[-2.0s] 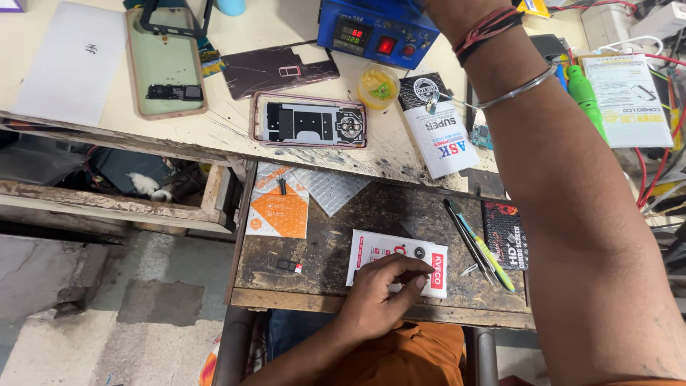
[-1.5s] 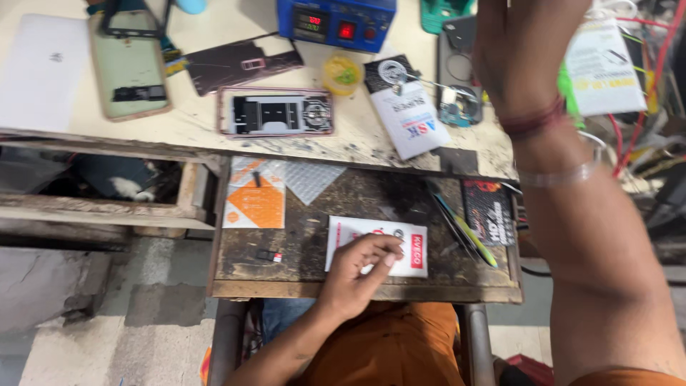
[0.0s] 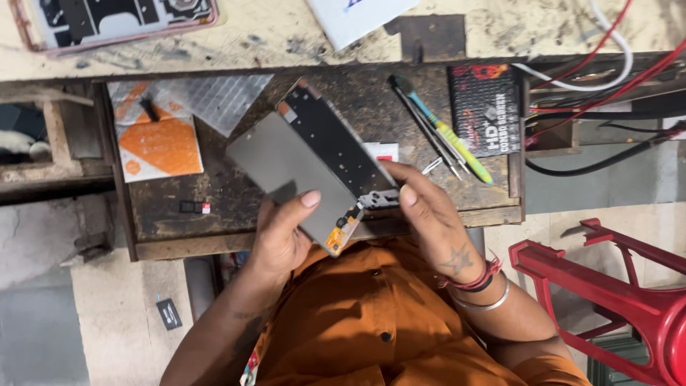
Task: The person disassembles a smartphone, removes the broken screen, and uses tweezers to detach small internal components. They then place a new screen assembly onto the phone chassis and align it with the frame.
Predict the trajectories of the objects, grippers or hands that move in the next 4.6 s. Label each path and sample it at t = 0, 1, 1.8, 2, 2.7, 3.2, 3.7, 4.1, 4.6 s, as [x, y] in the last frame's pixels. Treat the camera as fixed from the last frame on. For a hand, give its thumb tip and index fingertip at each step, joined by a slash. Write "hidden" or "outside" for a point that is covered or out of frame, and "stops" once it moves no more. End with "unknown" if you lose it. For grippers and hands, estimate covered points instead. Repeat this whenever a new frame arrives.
smartphone chassis with battery: [338, 145] [327, 133] [332, 133] [330, 131] [323, 131] stops
small thin metal pry blade: [432, 166] hidden hidden hidden [363, 196] stops
left hand: [311, 195]/[320, 161] [283, 199]/[304, 180] [295, 201]/[318, 188] [296, 202]/[316, 187] [298, 205]/[312, 185] [299, 206]/[315, 186] [301, 205]/[316, 185] [300, 207]/[312, 189] [296, 206]/[310, 187]
right hand: [404, 191]/[374, 168] [440, 176]/[439, 162] [441, 182]/[444, 176] [426, 193]/[427, 191] [377, 204]/[373, 195] [380, 209]/[366, 194] [377, 212]/[364, 196] [376, 200]/[366, 189] [375, 196]/[370, 187]

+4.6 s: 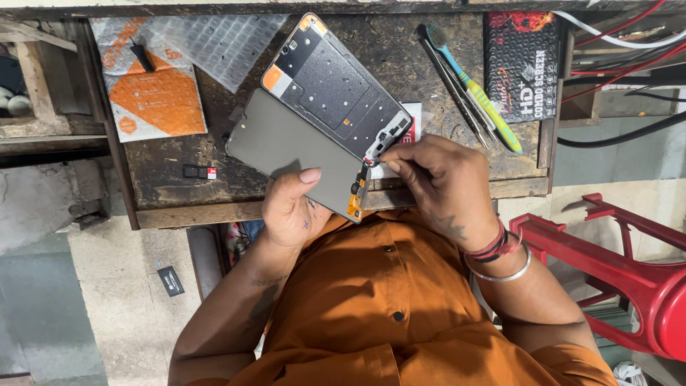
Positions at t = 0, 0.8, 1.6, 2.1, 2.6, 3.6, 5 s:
smartphone chassis with battery: [337, 89] [333, 86] [333, 86] [333, 88] [325, 135] [282, 159] [286, 158]
grey screen panel with orange flex cable: [295, 152] [296, 152] [293, 151] [291, 150] [281, 157] hidden hidden
small thin metal pry blade: [376, 162] hidden [373, 160] [390, 171] [409, 183] hidden [367, 195]
left hand: [307, 173]/[323, 153] [309, 173]/[326, 159] [305, 173]/[325, 159] [301, 169]/[321, 144] [295, 163]/[290, 91] [256, 164]/[298, 84] [267, 160]/[302, 86]
right hand: [393, 163]/[388, 154] [400, 184]/[382, 162] [388, 158]/[384, 152] [402, 175]/[391, 162] [422, 181]/[425, 178] [383, 206]/[381, 197] [393, 208]/[376, 193]

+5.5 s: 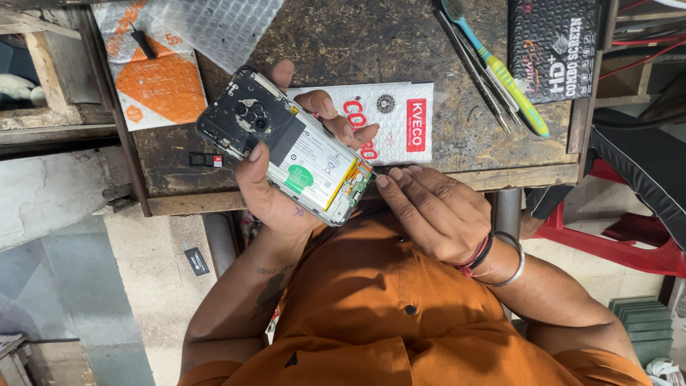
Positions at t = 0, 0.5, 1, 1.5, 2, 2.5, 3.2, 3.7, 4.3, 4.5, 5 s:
smartphone chassis with battery: [285, 146] [283, 144] [286, 143] [285, 142] [286, 142] [289, 143] [295, 144] [298, 141] [304, 139] stops
small thin metal pry blade: [376, 175] [380, 159] [381, 153] [381, 146] [382, 142] [385, 140] [380, 146] [376, 150] [379, 147] hidden hidden
left hand: [255, 150]/[288, 74] [248, 148]/[281, 78] [255, 147]/[284, 78] [252, 147]/[280, 80] [258, 146]/[279, 80] [254, 131]/[284, 79] [256, 129]/[293, 72] [263, 130]/[300, 69] [269, 129]/[307, 67] [273, 129]/[310, 67] [278, 126]/[307, 64]
right hand: [401, 194]/[385, 173] [396, 175]/[392, 161] [408, 181]/[388, 158] [401, 167]/[384, 148] [399, 163]/[386, 146] [400, 160]/[389, 145] [419, 136]/[421, 128] [398, 164]/[392, 151] [409, 171]/[388, 146] [413, 174]/[390, 145] [409, 166]/[393, 142]

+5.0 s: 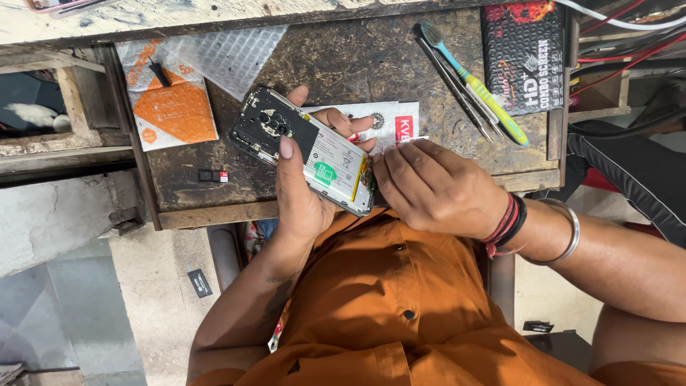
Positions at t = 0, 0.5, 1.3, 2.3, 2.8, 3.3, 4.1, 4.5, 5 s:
left hand: [279, 142]/[305, 88] [282, 140]/[306, 88] [291, 141]/[307, 91] [292, 142]/[307, 89] [291, 139]/[307, 87] [291, 140]/[304, 87] [292, 139]/[306, 88] [295, 142]/[310, 88] [287, 143]/[312, 86]
right hand: [401, 176]/[385, 155] [395, 170]/[388, 154] [403, 178]/[386, 153] [399, 175]/[386, 150] [398, 174]/[386, 149] [394, 175]/[385, 147] [393, 172]/[388, 147] [424, 128]/[425, 117] [448, 102]/[445, 91]

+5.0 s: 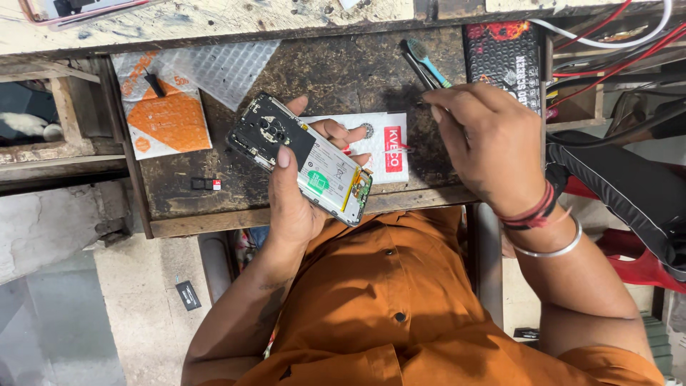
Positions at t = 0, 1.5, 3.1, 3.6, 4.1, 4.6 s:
smartphone chassis with battery: [300, 159] [362, 170] [411, 155] [347, 200] [348, 166] [352, 165]
grey screen panel with orange flex cable: hidden [316, 178] outside hidden hidden hidden
long metal tweezers: [423, 77] [423, 77] [423, 77] [423, 77] [435, 97] [535, 124]
left hand: [281, 152]/[304, 98] [328, 169]/[335, 128] outside [323, 185]/[333, 186] [325, 172]/[337, 147] [331, 168]/[342, 137]
right hand: [434, 113]/[431, 103] [383, 236]/[379, 169] [463, 199]/[421, 167] [437, 170]/[381, 185] [451, 118]/[465, 114] [481, 127]/[491, 127]

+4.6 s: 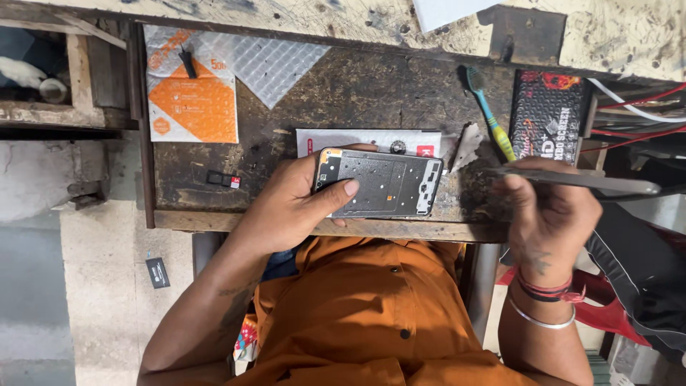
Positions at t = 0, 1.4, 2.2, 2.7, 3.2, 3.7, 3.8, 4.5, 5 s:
smartphone chassis with battery: [378, 184] [363, 194] [360, 192] [361, 193] [361, 193] [361, 190] stops
long metal tweezers: [573, 180] [421, 185] [418, 183] [418, 179] [417, 179] [415, 177] [416, 177] [410, 179] [421, 189]
left hand: [357, 184]/[372, 153] [357, 185]/[368, 174] [356, 181]/[365, 166] [357, 180]/[367, 168] [356, 178]/[365, 170] [354, 181]/[363, 168] [354, 180]/[363, 168] [351, 180]/[358, 170] [352, 179]/[363, 166]
right hand: [510, 168]/[519, 170] [361, 187]/[366, 182] [355, 184]/[362, 177] [357, 179]/[363, 177] [355, 176]/[362, 172] [355, 171]/[361, 166] [354, 170]/[360, 165] [356, 163]/[366, 159] [365, 164]/[377, 165]

